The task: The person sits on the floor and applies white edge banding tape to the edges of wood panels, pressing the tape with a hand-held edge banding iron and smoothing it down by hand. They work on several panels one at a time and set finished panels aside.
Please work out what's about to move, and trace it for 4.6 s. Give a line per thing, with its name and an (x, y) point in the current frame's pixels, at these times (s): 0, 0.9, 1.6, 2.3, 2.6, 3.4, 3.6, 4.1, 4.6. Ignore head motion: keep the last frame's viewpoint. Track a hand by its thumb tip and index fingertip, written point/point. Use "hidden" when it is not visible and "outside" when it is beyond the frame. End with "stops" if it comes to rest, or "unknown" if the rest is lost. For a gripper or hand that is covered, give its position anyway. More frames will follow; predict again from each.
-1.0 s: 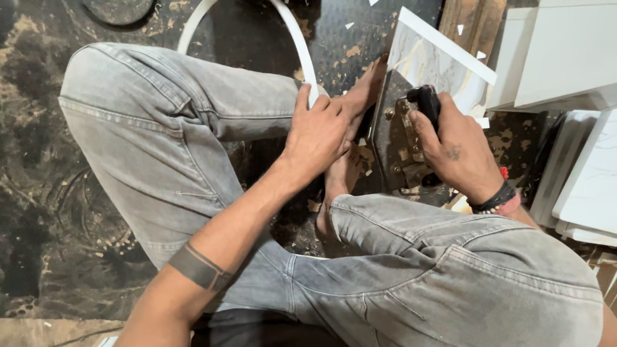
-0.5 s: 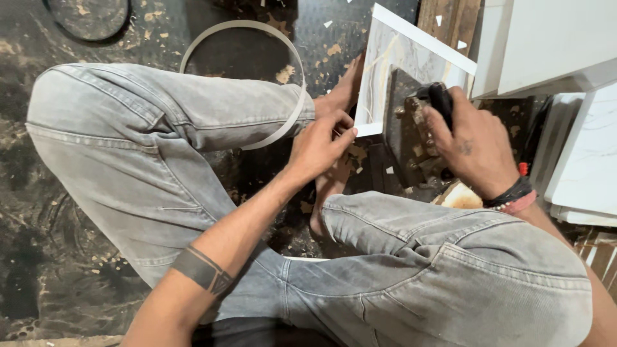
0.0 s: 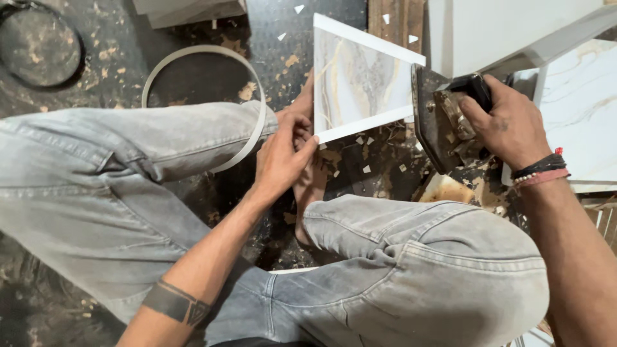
black hand-held iron: (451, 120) (460, 196) stops
left hand: (316, 138)/(306, 124) (327, 144)/(326, 129) (345, 138)/(349, 126) (312, 155)/(331, 135) (371, 152)/(370, 126) (316, 140)/(300, 116) (322, 134)/(320, 134) stops
right hand: (462, 98)/(471, 91) (410, 129)/(418, 110) (405, 116)/(408, 107) (369, 68)/(389, 29) (429, 45)/(436, 26) (354, 68)/(383, 39) (310, 93)/(323, 49) (449, 56)/(427, 48) (419, 110)/(415, 110)

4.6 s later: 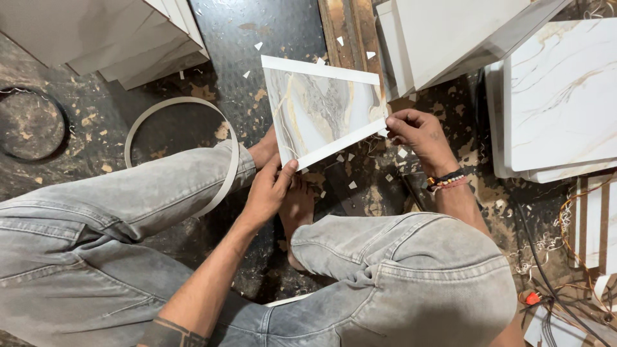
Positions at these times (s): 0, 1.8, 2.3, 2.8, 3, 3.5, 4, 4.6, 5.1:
marble-patterned tapered panel box: (323, 110) (324, 109) (277, 111) (281, 113) (273, 83) (322, 123) (485, 42) outside hidden
left hand: (293, 162)/(294, 157) (294, 165)/(294, 161) (238, 147)/(235, 149) (249, 125)/(247, 120) (242, 133)/(255, 130) (223, 153)/(262, 139) (246, 112)/(290, 115) (311, 218)/(310, 212) (280, 198)/(287, 185)
right hand: (390, 121)/(387, 121) (302, 123)/(327, 78) (367, 89)/(412, 56) (340, 169)/(347, 151) (339, 164)/(347, 153) (392, 177)/(449, 71) (544, 115)/outside outside (403, 312)/(392, 311)

